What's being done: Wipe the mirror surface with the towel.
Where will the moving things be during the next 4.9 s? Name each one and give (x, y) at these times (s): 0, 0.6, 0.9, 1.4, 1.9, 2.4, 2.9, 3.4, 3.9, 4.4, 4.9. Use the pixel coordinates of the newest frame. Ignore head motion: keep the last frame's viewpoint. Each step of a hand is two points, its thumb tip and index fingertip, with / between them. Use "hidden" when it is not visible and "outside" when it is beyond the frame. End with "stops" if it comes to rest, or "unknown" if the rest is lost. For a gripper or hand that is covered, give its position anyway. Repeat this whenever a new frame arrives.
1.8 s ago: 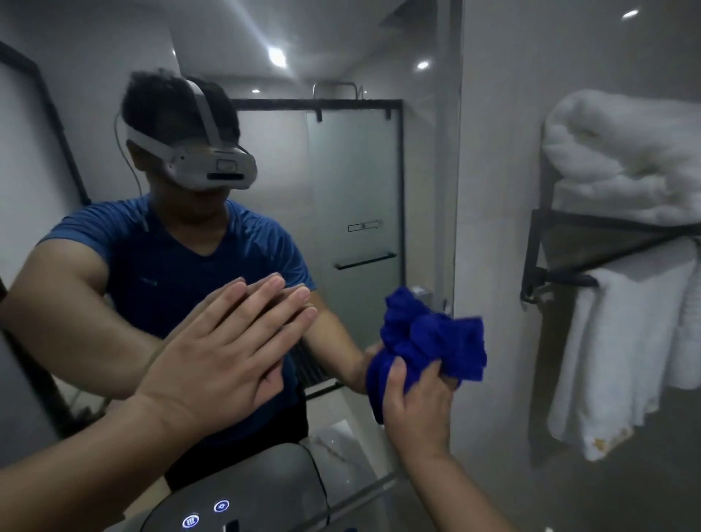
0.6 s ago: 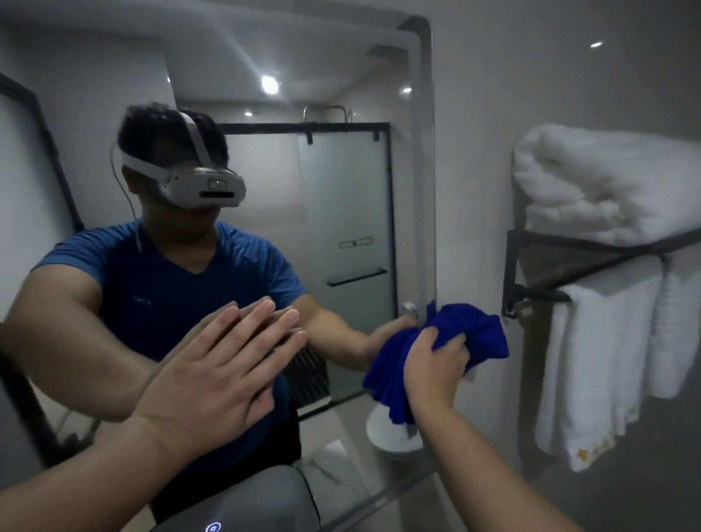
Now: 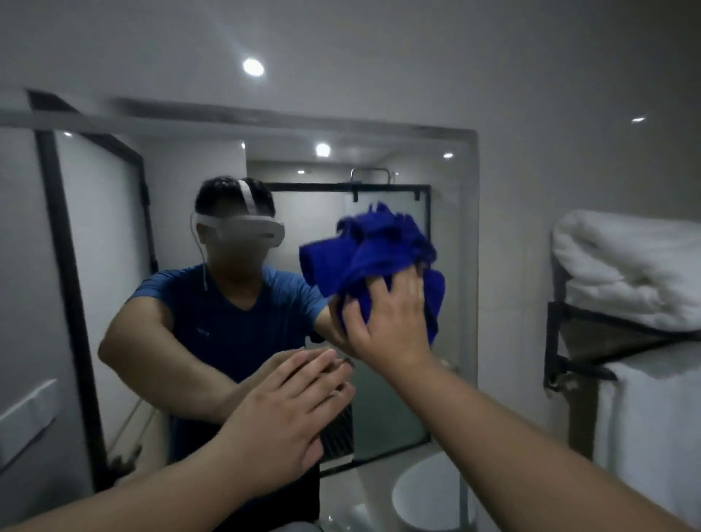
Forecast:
blue towel: (375, 255) (415, 151) (364, 115) (297, 137) (347, 160) (217, 141) outside (161, 118) outside (242, 314) (43, 390)
left hand: (312, 442)/(345, 390) (170, 260)/(187, 206) (167, 175)/(165, 116) (248, 114)/(256, 70) (363, 162)/(333, 91) (218, 131)/(181, 83) outside (165, 109)/(121, 75) outside (245, 355)/(221, 301) (44, 417)/(22, 359)
right hand: (350, 301)/(363, 263) (359, 161)/(391, 157) (320, 133)/(337, 131) (284, 74)/(286, 90) (391, 99)/(377, 86) (381, 117)/(383, 140) (376, 117)/(379, 140) (221, 112)/(223, 126) (213, 103)/(220, 115) (210, 98)/(213, 100) (216, 299)/(211, 283)

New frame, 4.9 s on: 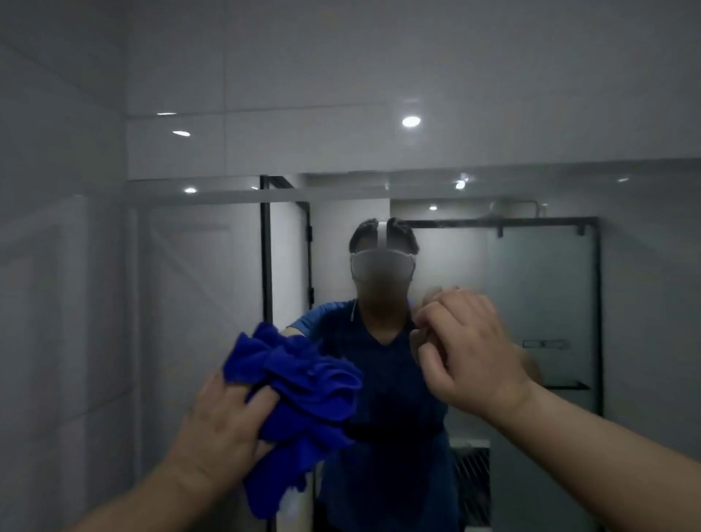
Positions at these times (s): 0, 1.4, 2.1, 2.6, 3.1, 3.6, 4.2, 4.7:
blue towel: (294, 400) (583, 180) outside outside (568, 261) outside (525, 516) outside
left hand: (296, 423)/(281, 372) (495, 239)/(494, 244) (486, 315)/(491, 271) (491, 322)/(496, 276) (491, 322)/(492, 270) (489, 325)/(493, 274) stops
right hand: (429, 344)/(426, 329) (562, 205)/(580, 179) outside outside (553, 323)/(573, 275) outside outside/(543, 512) outside

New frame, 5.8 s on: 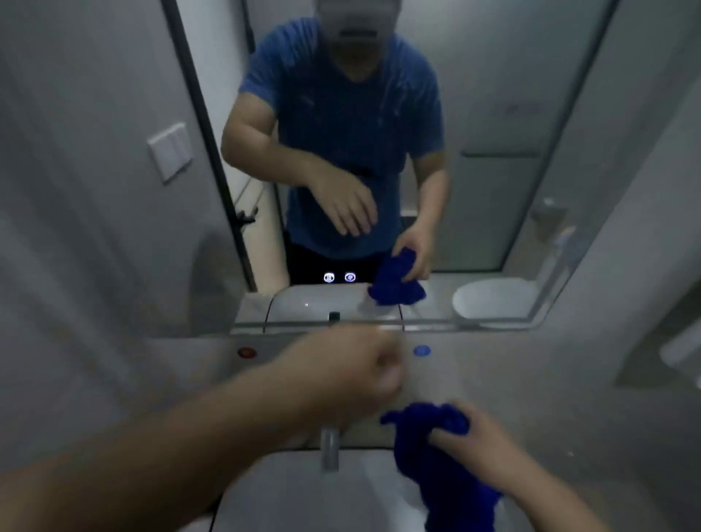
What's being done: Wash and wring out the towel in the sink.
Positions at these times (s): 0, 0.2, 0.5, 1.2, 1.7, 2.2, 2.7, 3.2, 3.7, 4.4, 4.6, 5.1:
blue towel: (444, 466) (377, 524) outside outside outside outside (317, 514) outside (306, 513) (353, 519) (340, 517) (311, 531)
right hand: (436, 452)/(442, 448) (373, 508)/(379, 512) (342, 518)/(348, 518) outside outside outside outside (352, 492)/(357, 524) outside/(339, 511) (364, 482)/(360, 491) (339, 470)/(329, 501) (321, 483)/(316, 487)

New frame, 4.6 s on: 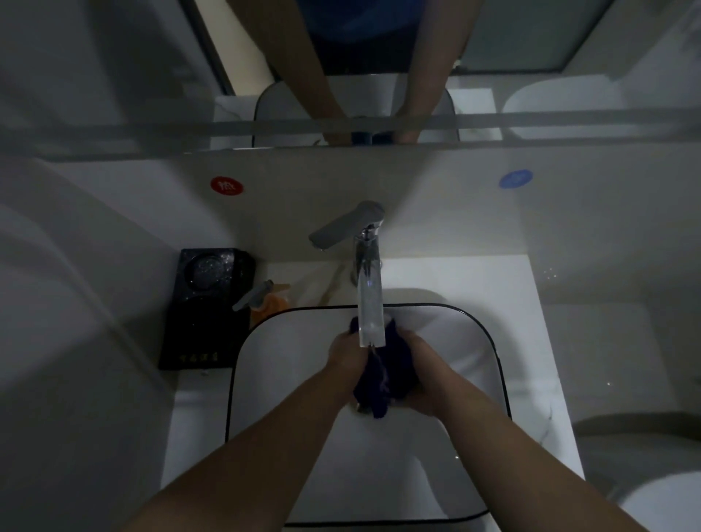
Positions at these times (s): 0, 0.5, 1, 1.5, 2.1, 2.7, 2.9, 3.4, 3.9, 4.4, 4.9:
blue towel: (381, 371) (349, 386) (361, 406) (343, 433) (363, 427) (361, 420) (357, 415) (347, 418) (361, 447) (366, 432) (352, 428)
left hand: (381, 331)/(379, 341) (358, 352)/(369, 369) (372, 401)/(370, 409) (351, 428)/(353, 401) (377, 444)/(353, 405) (407, 442)/(373, 411) (383, 417)/(383, 411) (394, 429)/(392, 423) (403, 500)/(379, 483) (380, 450)/(366, 436) (378, 456)/(359, 455)
right hand: (380, 328)/(365, 352) (355, 337)/(350, 343) (386, 292)/(372, 267) (371, 377)/(350, 364) (383, 432)/(382, 408) (389, 423)/(367, 364) (386, 398)/(370, 385) (380, 420)/(355, 406) (383, 448)/(346, 384) (396, 460)/(393, 449) (381, 454)/(356, 385)

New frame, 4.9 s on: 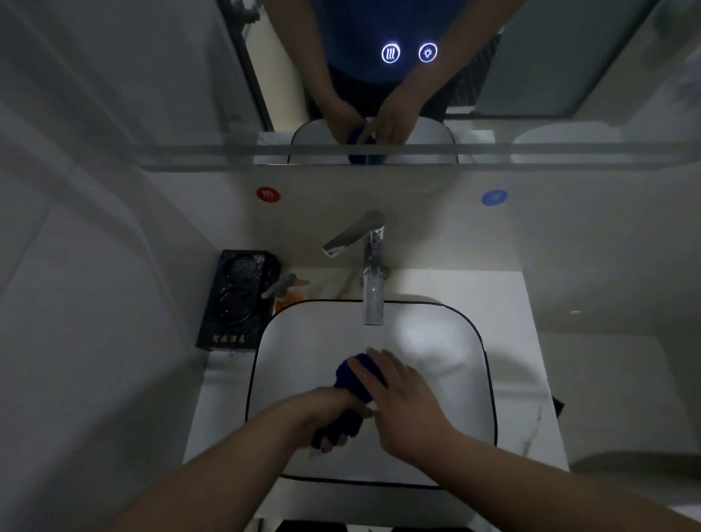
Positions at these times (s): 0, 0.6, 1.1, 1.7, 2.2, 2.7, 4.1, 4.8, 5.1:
blue towel: (353, 395) (372, 419) (370, 401) (368, 424) (379, 397) (376, 406) (373, 383) (380, 374) (379, 389)
left hand: (373, 418)/(357, 420) (376, 444)/(361, 444) (370, 414)/(368, 400) (383, 443)/(366, 444) (368, 408)/(367, 381) (389, 430)/(384, 428) (373, 365)/(405, 392) (396, 406)/(389, 398) (393, 409)/(385, 402)
right hand: (376, 421)/(358, 357) (393, 426)/(388, 408) (387, 418)/(373, 382) (395, 420)/(369, 395) (401, 426)/(398, 418) (395, 405)/(387, 363) (381, 341)/(356, 345) (367, 342)/(366, 344) (382, 360)/(377, 363)

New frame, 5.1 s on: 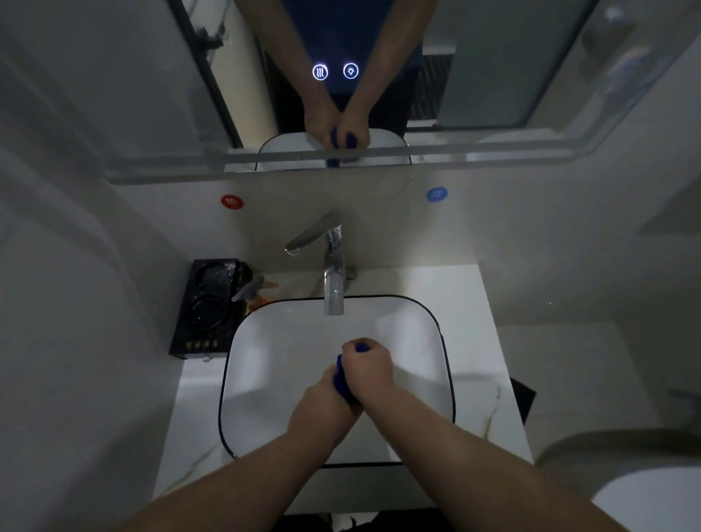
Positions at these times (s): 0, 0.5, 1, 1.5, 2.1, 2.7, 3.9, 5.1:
blue towel: (345, 375) (333, 349) (348, 382) (348, 365) (351, 356) (341, 369) (250, 435) (350, 385)
left hand: (357, 391)/(351, 387) (345, 347)/(358, 370) (373, 395)/(367, 391) (359, 373)/(355, 364) (372, 387)/(346, 370) (322, 363)/(339, 350) (265, 374)/(283, 358) (246, 370)/(255, 343)
right hand: (347, 348)/(342, 352) (366, 296)/(320, 317) (329, 340)/(329, 351) (343, 339)/(338, 353) (345, 315)/(335, 333) (323, 376)/(343, 348) (282, 476)/(315, 320) (432, 254)/(421, 263)

